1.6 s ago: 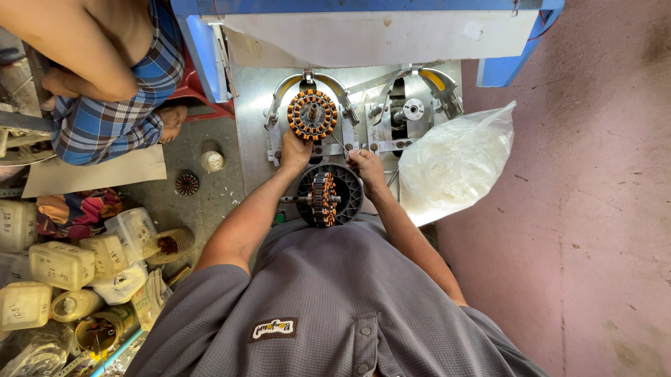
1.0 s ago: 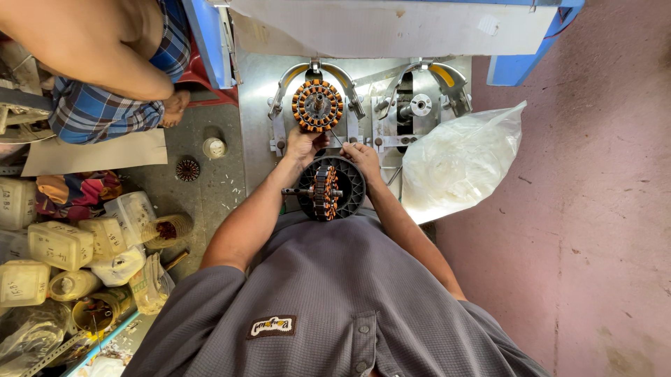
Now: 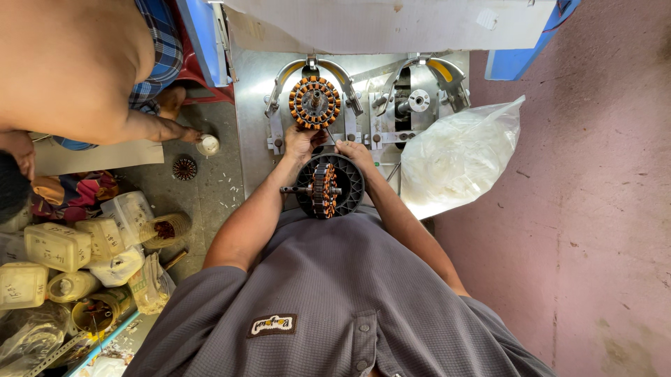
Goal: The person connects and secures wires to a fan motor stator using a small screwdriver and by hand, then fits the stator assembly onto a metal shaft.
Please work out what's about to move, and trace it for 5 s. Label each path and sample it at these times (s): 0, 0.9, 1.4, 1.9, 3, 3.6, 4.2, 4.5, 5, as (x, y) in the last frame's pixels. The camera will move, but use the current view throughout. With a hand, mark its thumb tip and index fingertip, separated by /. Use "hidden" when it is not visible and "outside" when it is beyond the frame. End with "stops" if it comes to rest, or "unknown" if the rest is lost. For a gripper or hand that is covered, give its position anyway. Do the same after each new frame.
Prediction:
copper-wound stator with shaft: (315, 103) (317, 101) (315, 101) (331, 100) (314, 103) stops
left hand: (321, 124)/(319, 119) (317, 127)/(319, 119) (315, 122)/(307, 109) (325, 131)/(318, 129) (328, 127)/(314, 118) stops

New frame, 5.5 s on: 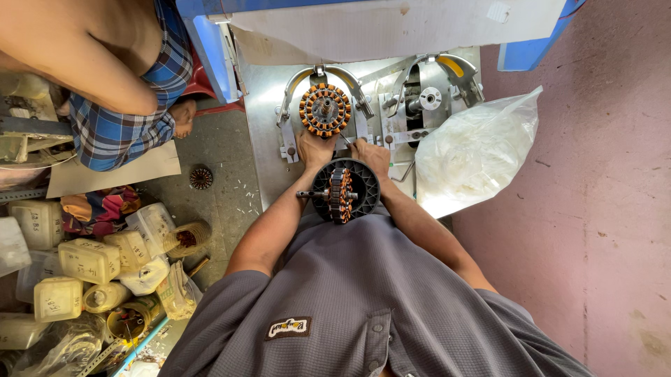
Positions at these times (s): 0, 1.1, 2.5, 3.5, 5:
copper-wound stator with shaft: (325, 110) (341, 116) (397, 156) (404, 233) (451, 258)
left hand: (338, 132)/(322, 127) (349, 129)/(341, 113) (381, 182)/(380, 164) (404, 259)/(388, 259) (440, 300)/(420, 293)
right hand: (347, 145)/(355, 149) (407, 175)/(407, 174) (401, 178)/(428, 127) (420, 289)/(438, 204) (476, 302)/(546, 211)

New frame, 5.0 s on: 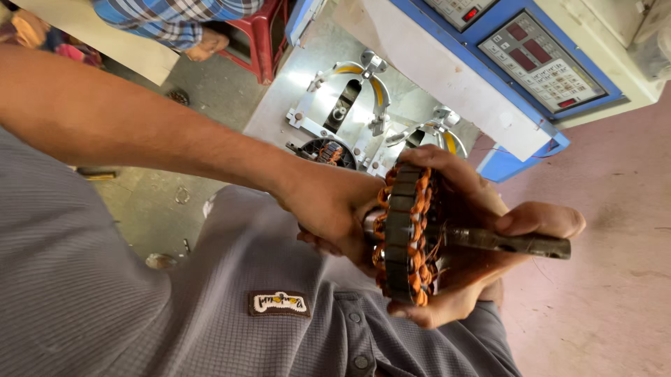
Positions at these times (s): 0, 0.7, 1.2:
copper-wound stator with shaft: (409, 235) (432, 215) (421, 213)
silver metal shaft sleeve: (372, 223) (391, 220) (351, 222)
left hand: (365, 275)/(347, 264) (399, 260)/(370, 249) (384, 249)/(350, 234)
right hand: (413, 277)/(522, 221) (430, 212)/(492, 163) (416, 217)/(471, 161)

